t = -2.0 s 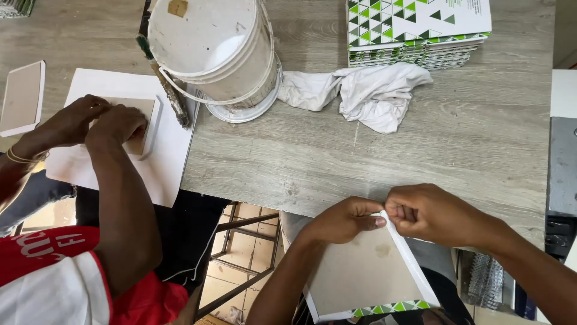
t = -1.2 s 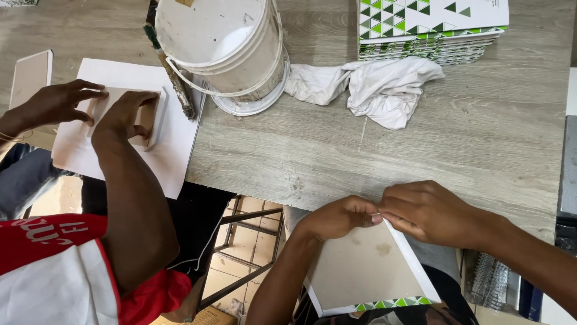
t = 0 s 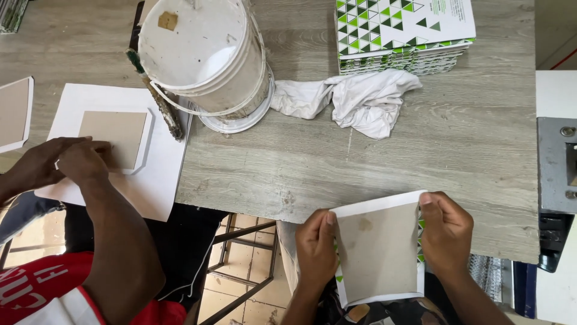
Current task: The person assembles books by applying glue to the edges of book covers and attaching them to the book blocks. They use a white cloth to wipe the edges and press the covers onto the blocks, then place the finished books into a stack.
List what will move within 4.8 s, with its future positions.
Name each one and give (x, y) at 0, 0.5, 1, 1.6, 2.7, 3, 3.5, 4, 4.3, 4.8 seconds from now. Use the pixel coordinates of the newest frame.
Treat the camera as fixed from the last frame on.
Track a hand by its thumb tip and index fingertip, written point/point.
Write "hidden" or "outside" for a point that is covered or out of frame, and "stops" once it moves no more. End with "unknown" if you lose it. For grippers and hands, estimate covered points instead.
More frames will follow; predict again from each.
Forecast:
green-patterned cardboard book cover: (379, 251) (373, 255) (370, 268) (352, 186) (346, 202) (343, 197) (341, 199) (341, 195) (338, 193) (344, 200)
white cloth: (359, 98) (359, 98) (359, 98) (359, 98) (359, 106) (379, 115) (370, 110) (358, 104) (383, 121) (360, 98)
left hand: (330, 215)/(335, 237) (320, 222)/(323, 247) (324, 241)/(335, 250) (344, 163)/(336, 130) (338, 169)/(351, 163) (334, 168)/(348, 163) (328, 171)/(346, 166) (326, 169)/(342, 162) (324, 169)/(340, 168) (331, 171)/(341, 169)
right hand: (426, 197)/(417, 219) (419, 204)/(391, 204) (412, 220)/(426, 243) (388, 133)/(377, 131) (357, 158)/(353, 156) (393, 193)/(398, 196) (367, 177)/(380, 174) (336, 154)/(351, 151) (382, 182)/(397, 180) (332, 120)/(332, 116)

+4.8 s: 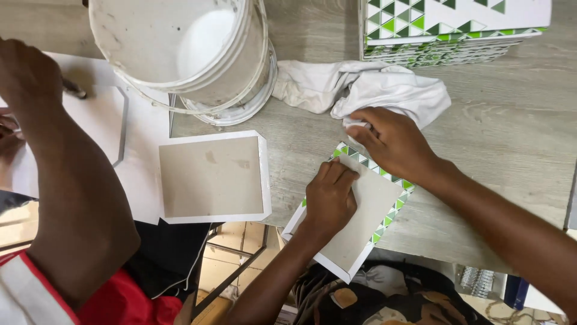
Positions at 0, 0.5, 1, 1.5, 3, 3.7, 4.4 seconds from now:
green-patterned cardboard book cover: (357, 212) (365, 248) (346, 247) (332, 246) (357, 223) (336, 212) (334, 195)
white cloth: (383, 92) (390, 108) stops
left hand: (344, 180)/(356, 179) (385, 198)/(364, 204) (297, 251)/(274, 252) (225, 209)/(230, 218) (299, 181)/(290, 167) (315, 246)/(308, 260) (315, 245)/(293, 232)
right hand: (352, 125)/(350, 117) (396, 217)/(404, 237) outside outside (558, 242)/(570, 249) outside (568, 246)/(555, 239)

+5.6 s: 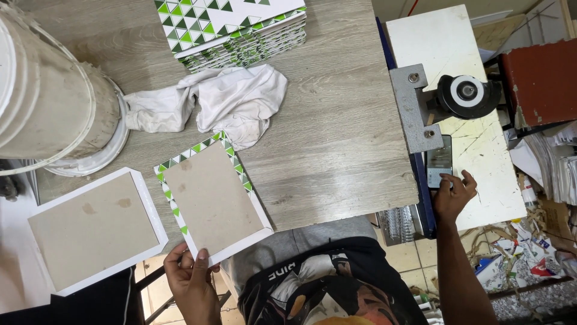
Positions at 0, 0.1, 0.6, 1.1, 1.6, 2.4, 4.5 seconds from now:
green-patterned cardboard book cover: (212, 199) (211, 199) (212, 199) (212, 199) (212, 199) (212, 200) (237, 201)
left hand: (202, 254)/(186, 246) (202, 254)/(186, 246) (201, 254)/(186, 246) (202, 253)/(187, 247) (202, 254)/(187, 248) (202, 253)/(187, 246) (182, 244)/(183, 229)
right hand: (447, 181)/(441, 176) (451, 181)/(442, 177) (454, 180)/(445, 178) (460, 183)/(451, 179) (443, 178)/(435, 175) (453, 178)/(444, 175) (395, 163)/(385, 161)

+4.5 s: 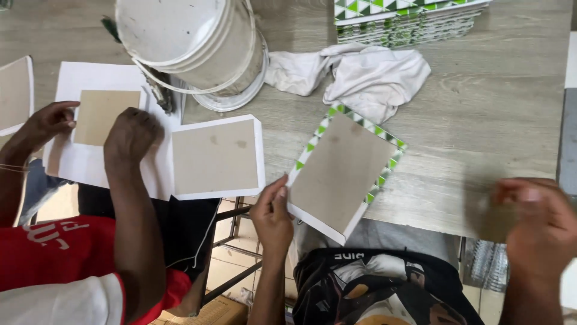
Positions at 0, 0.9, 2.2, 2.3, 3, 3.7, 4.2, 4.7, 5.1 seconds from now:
green-patterned cardboard book cover: (343, 172) (350, 198) outside stops
green-patterned cardboard book cover: (216, 157) (216, 157) (216, 157) (216, 157) (300, 194) (362, 208) (361, 176) (361, 183) (352, 183)
left hand: (284, 190)/(288, 179) (277, 181)/(287, 182) (229, 178)/(227, 179) (211, 197)/(203, 202) (264, 200)/(266, 196) (332, 168)/(343, 160) (333, 136)/(338, 121) (365, 169)/(387, 142) (359, 176)/(388, 149)
right hand: (534, 194)/(517, 188) (415, 197)/(406, 210) (369, 71)/(362, 70) (293, 128)/(286, 118) (269, 238)/(248, 208) (402, 190)/(406, 159) (399, 163)/(409, 141) (399, 172)/(405, 156) outside

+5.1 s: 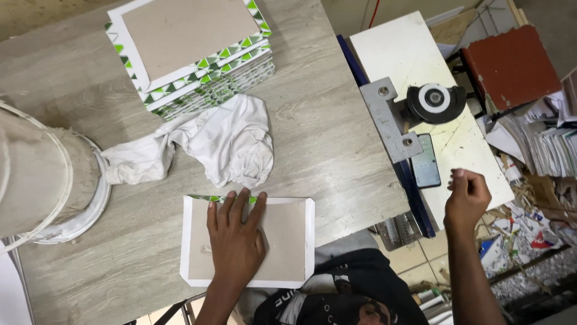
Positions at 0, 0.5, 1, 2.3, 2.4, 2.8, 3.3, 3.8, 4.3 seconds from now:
green-patterned cardboard book cover: (249, 241) (231, 245) (221, 252) (216, 253) stops
left hand: (253, 230)/(262, 195) (230, 235)/(243, 200) (222, 240)/(238, 207) (214, 242)/(223, 207) (215, 242)/(224, 207) (215, 243)/(224, 207) (222, 233)/(226, 209) stops
right hand: (458, 176)/(450, 181) (437, 183)/(444, 184) (438, 184)/(440, 184) (439, 147)/(429, 146) (441, 146)/(430, 145) (443, 146)/(431, 147) (444, 147)/(431, 149) (438, 178)/(426, 181) (438, 178)/(429, 176)

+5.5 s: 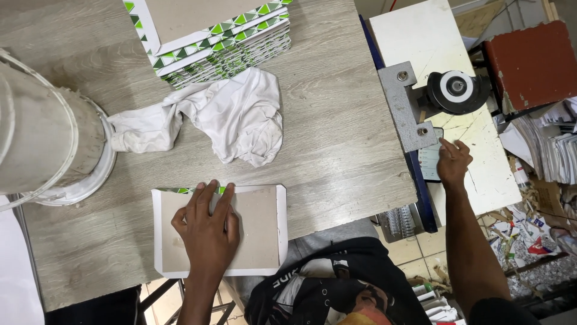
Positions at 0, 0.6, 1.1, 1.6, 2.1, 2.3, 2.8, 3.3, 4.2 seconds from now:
green-patterned cardboard book cover: (220, 230) (238, 220) (236, 223) (229, 223) (222, 222) (225, 226) (237, 220) (230, 219) (230, 232)
white cloth: (225, 114) (226, 112) (247, 126) (246, 123) (253, 124) (224, 122) (201, 114) (234, 113) (274, 117)
left hand: (228, 210)/(232, 187) (248, 202)/(253, 184) (243, 202)/(244, 195) (238, 207)/(210, 177) (214, 206)/(198, 183) (215, 204)/(197, 183) (200, 208)/(204, 196) (195, 206)/(202, 196) (207, 278)/(194, 265)
right hand: (448, 147)/(443, 139) (277, 171)/(262, 162) (279, 189)/(279, 197) (292, 191)/(287, 198) (285, 192)/(283, 197) (244, 183)/(239, 190) (186, 175)/(188, 177) (229, 183)/(235, 181) (307, 171)/(300, 157)

